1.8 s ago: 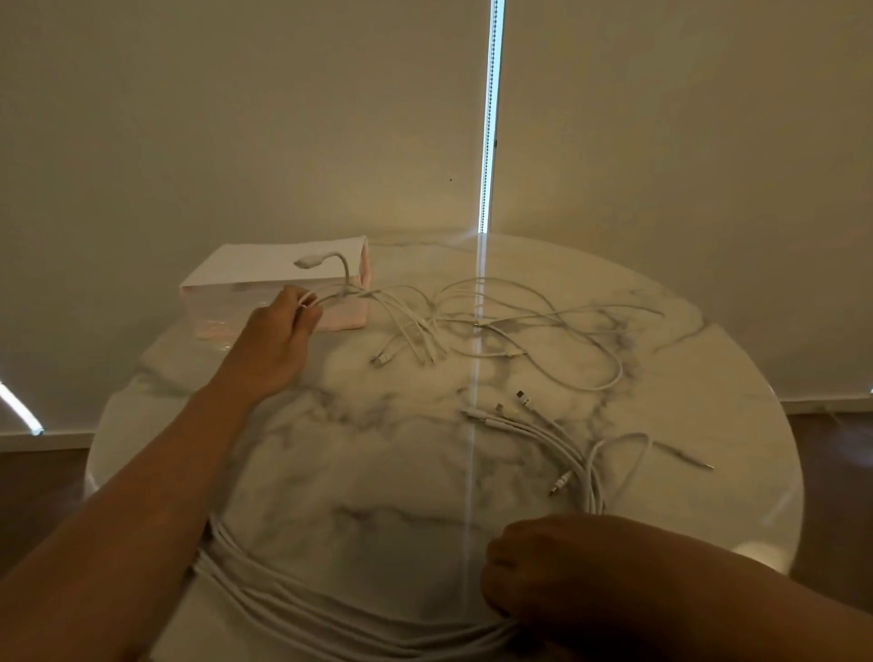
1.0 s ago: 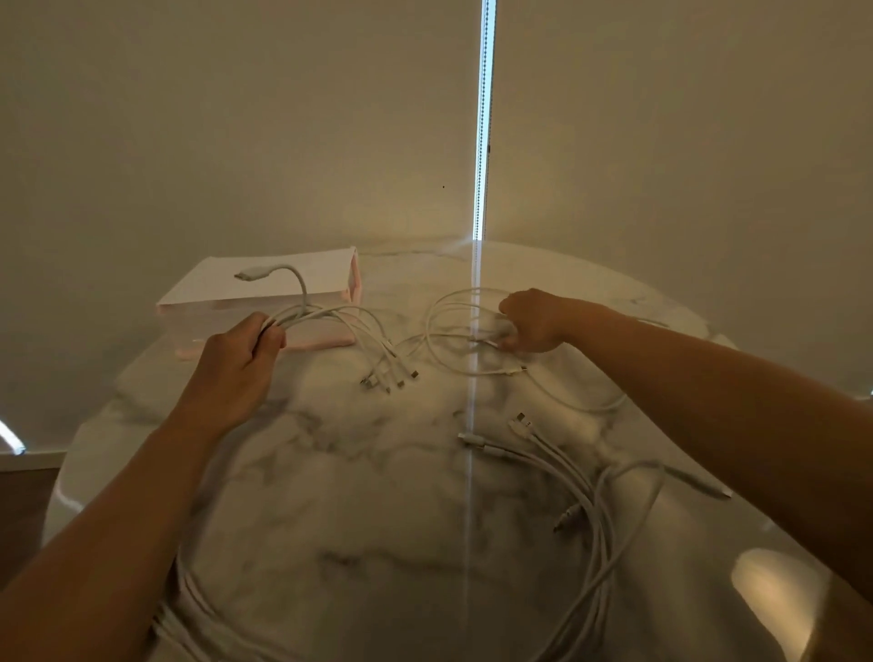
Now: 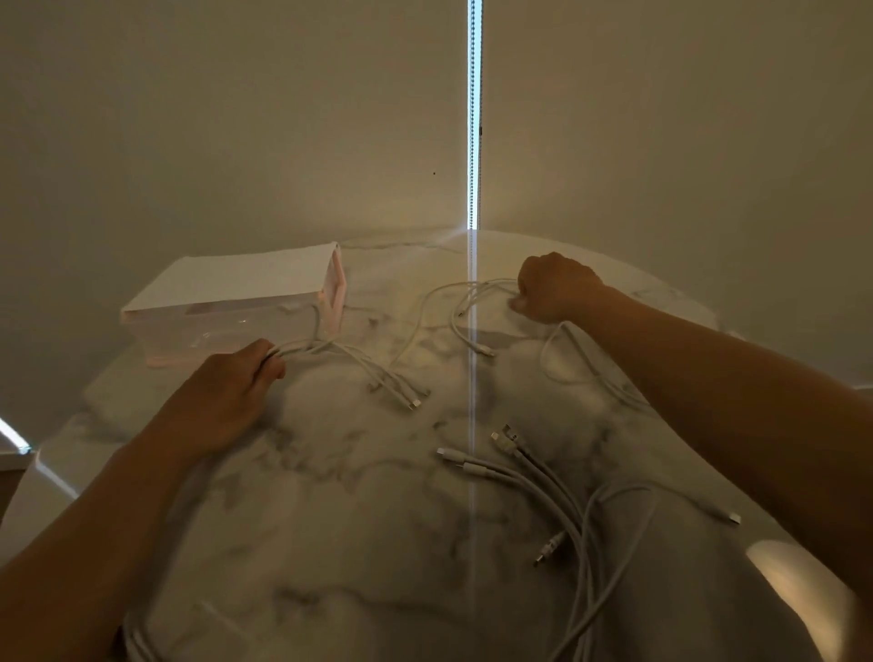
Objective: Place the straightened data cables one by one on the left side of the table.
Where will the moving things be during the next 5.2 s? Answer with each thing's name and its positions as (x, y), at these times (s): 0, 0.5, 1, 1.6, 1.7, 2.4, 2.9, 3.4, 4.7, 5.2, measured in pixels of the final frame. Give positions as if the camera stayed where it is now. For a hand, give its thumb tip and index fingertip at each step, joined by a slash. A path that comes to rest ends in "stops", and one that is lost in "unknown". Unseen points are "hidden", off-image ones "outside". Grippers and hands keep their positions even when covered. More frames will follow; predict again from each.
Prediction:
bundle of white data cables: (139, 642) outside outside outside outside outside outside outside outside outside
white data cable: (552, 341) (557, 304) (545, 350) (556, 361) (555, 367) (430, 333) (591, 325) (615, 328) (632, 337) (634, 338)
white data cable: (477, 287) (527, 308) stops
left hand: (281, 360)/(276, 380) (277, 367)/(279, 382) (293, 383)/(291, 378) (272, 268)/(284, 250) (373, 245)/(377, 243) (321, 247)/(330, 253) (360, 333)/(359, 317) (360, 385)/(357, 369) (403, 339)/(403, 372) (394, 329)/(421, 365)
right hand: (509, 300)/(531, 286) (421, 348)/(403, 341) (473, 270)/(473, 275) (497, 244)/(497, 252) (476, 252)/(478, 260) (463, 330)/(468, 307) (397, 349)/(393, 348) (466, 340)/(470, 349) (385, 294)/(377, 303) (415, 288)/(408, 315)

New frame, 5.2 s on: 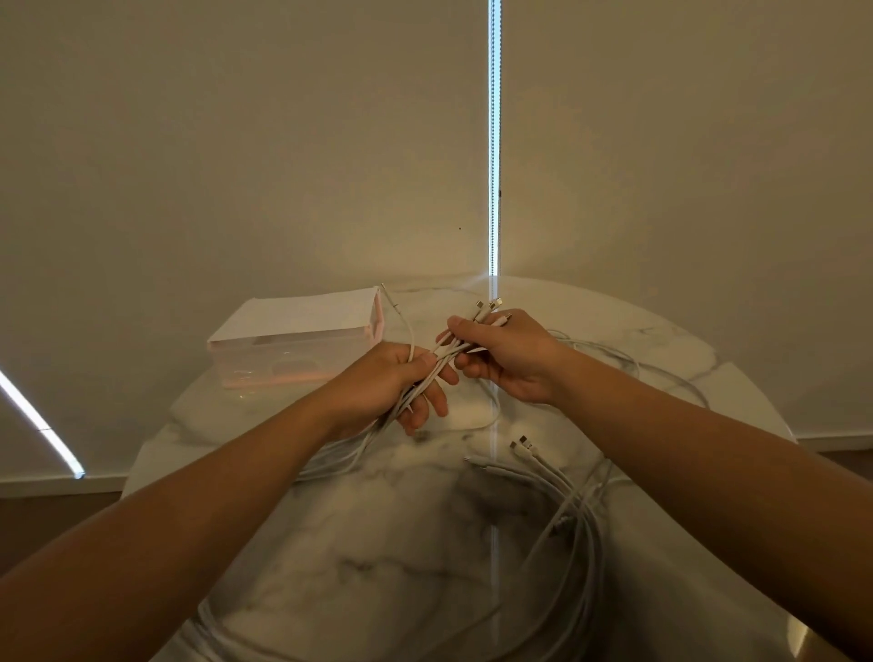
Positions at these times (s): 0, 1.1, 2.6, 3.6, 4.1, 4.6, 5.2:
bundle of white data cables: (225, 642) (216, 628) (229, 631) (396, 444) (346, 457) (342, 464) (369, 463)
white data cable: (621, 358) (623, 356) (504, 376) (619, 364) (497, 344) (546, 242) (578, 284)
white data cable: (562, 338) (562, 338) (562, 338) (562, 338) (589, 346) (617, 354) (617, 356)
left hand: (434, 353)/(454, 382) (450, 355)/(461, 398) (428, 344)/(430, 358) (417, 310)/(433, 334) (351, 291)/(362, 311) (424, 330)/(415, 350) (437, 336)/(431, 359)
right hand: (449, 321)/(443, 343) (443, 326)/(440, 348) (502, 336)/(505, 347) (443, 356)/(444, 360) (524, 338)/(524, 342) (556, 240)/(554, 224) (575, 265)/(568, 261)

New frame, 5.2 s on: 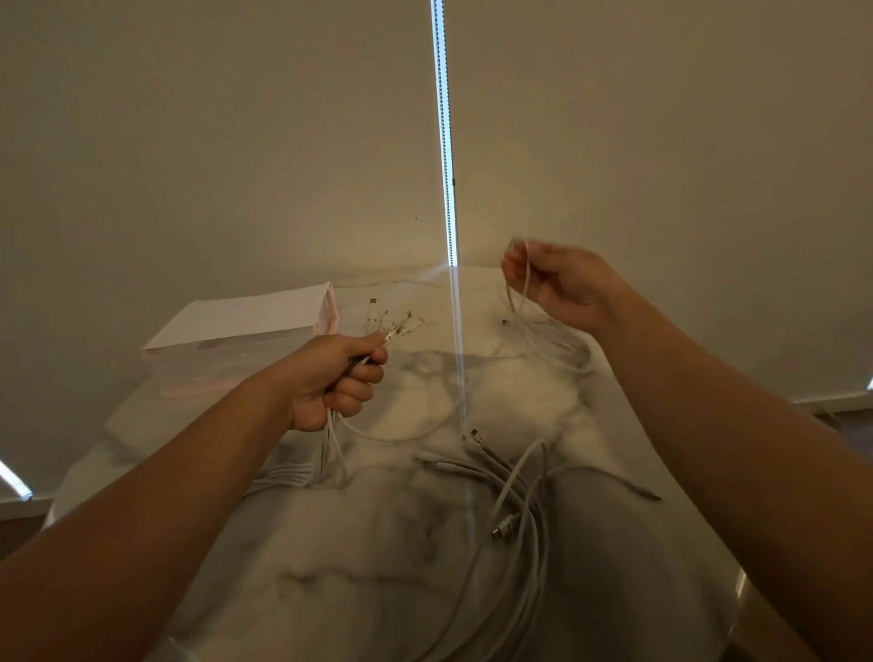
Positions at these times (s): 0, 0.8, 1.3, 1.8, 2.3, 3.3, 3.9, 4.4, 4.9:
bundle of white data cables: (280, 478) (271, 474) (165, 594) (240, 561) (474, 440) (491, 352) (431, 216) (346, 102) (382, 127)
white data cable: (522, 273) (578, 405) (527, 354) hidden hidden hidden hidden hidden hidden
white data cable: (559, 344) (509, 290) stops
left hand: (382, 333)/(374, 357) (357, 305)/(354, 328) (328, 240)/(336, 262) (305, 233)/(308, 243) (201, 290)/(183, 281) (331, 195)/(338, 220) (316, 98)/(332, 162) (176, 156)/(204, 215) (283, 217)/(299, 232)
right hand: (521, 253)/(513, 249) (551, 332)/(566, 327) (356, 377)/(363, 366) (343, 364)/(364, 389) (426, 320)/(440, 343) (416, 233)/(438, 283) (428, 221)/(445, 271) (460, 112)/(468, 160) (437, 134)/(443, 181)

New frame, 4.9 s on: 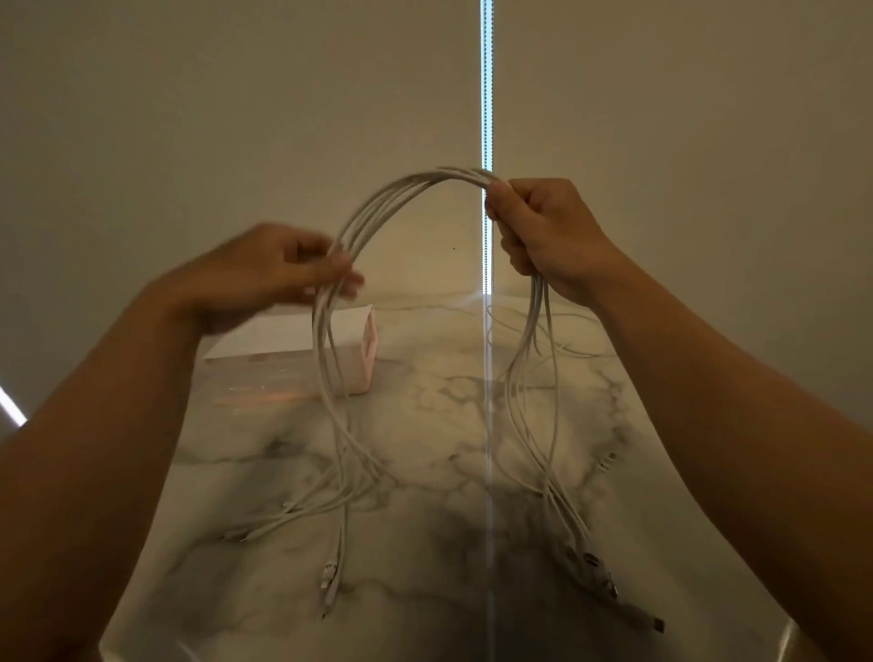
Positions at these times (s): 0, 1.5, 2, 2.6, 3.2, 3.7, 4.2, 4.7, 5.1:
bundle of white data cables: (443, 175) outside (344, 2) outside (315, 177) (385, 489) (396, 493) (367, 498) (348, 505)
left hand: (359, 254)/(361, 263) (285, 4)/(294, 30) outside/(261, 12) outside (179, 152)/(202, 179) (344, 444)/(342, 369) (438, 455)/(430, 463) (427, 344)/(397, 371) (419, 318)/(399, 354)
right hand: (492, 182)/(495, 224) (547, 200)/(545, 220) (501, 332)/(521, 356) (372, 336)/(368, 297) (445, 361)/(476, 366) (480, 484)/(507, 490) (484, 486)/(511, 485) (494, 358)/(493, 355) (450, 322)/(424, 340)

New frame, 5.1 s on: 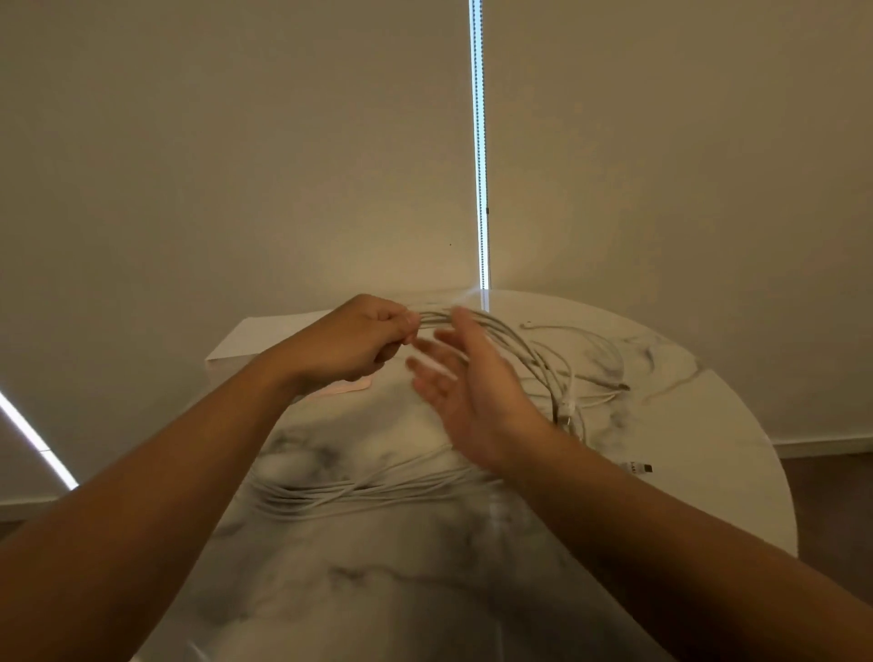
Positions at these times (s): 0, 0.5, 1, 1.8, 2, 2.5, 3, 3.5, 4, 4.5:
bundle of white data cables: (355, 494) (354, 494) (419, 517) (406, 488) (421, 497) (438, 493) (436, 491) (446, 492) (459, 487) (440, 489)
left hand: (418, 311)/(400, 346) (431, 435)/(413, 468) (528, 339)/(510, 368) (406, 292)/(418, 312) (448, 334)/(454, 356) (478, 357)/(492, 372) (500, 359)/(505, 382) (527, 378)/(535, 392) (512, 338)/(534, 367) (501, 351)/(506, 355)
right hand: (448, 314)/(423, 333) (498, 337)/(512, 355) (438, 392)/(457, 396) (444, 359)/(442, 392) (479, 314)/(479, 352) (491, 326)/(498, 335) (507, 307)/(498, 322) (527, 309)/(524, 320) (544, 288)/(539, 297) (531, 300)/(517, 312)

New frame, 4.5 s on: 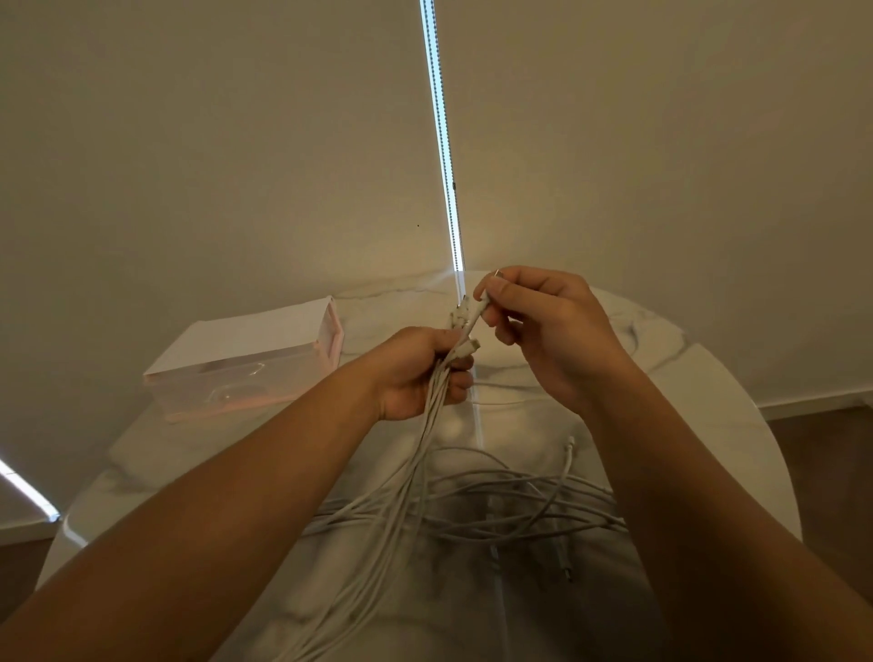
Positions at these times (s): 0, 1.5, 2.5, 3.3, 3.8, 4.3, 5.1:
bundle of white data cables: (398, 512) (414, 514) (391, 509) (389, 507) (390, 509) (386, 510) (380, 503)
left hand: (465, 344)/(469, 349) (488, 293)/(511, 367) (449, 324)/(470, 325) (443, 314)/(461, 323) (418, 306)/(436, 307) (413, 283)/(428, 299) (384, 291)/(385, 289)
right hand: (489, 286)/(474, 300) (489, 310)/(488, 321) (493, 281)/(481, 294) (437, 319)/(430, 314) (441, 327)/(437, 351) (433, 325)/(425, 359) (543, 338)/(559, 346)

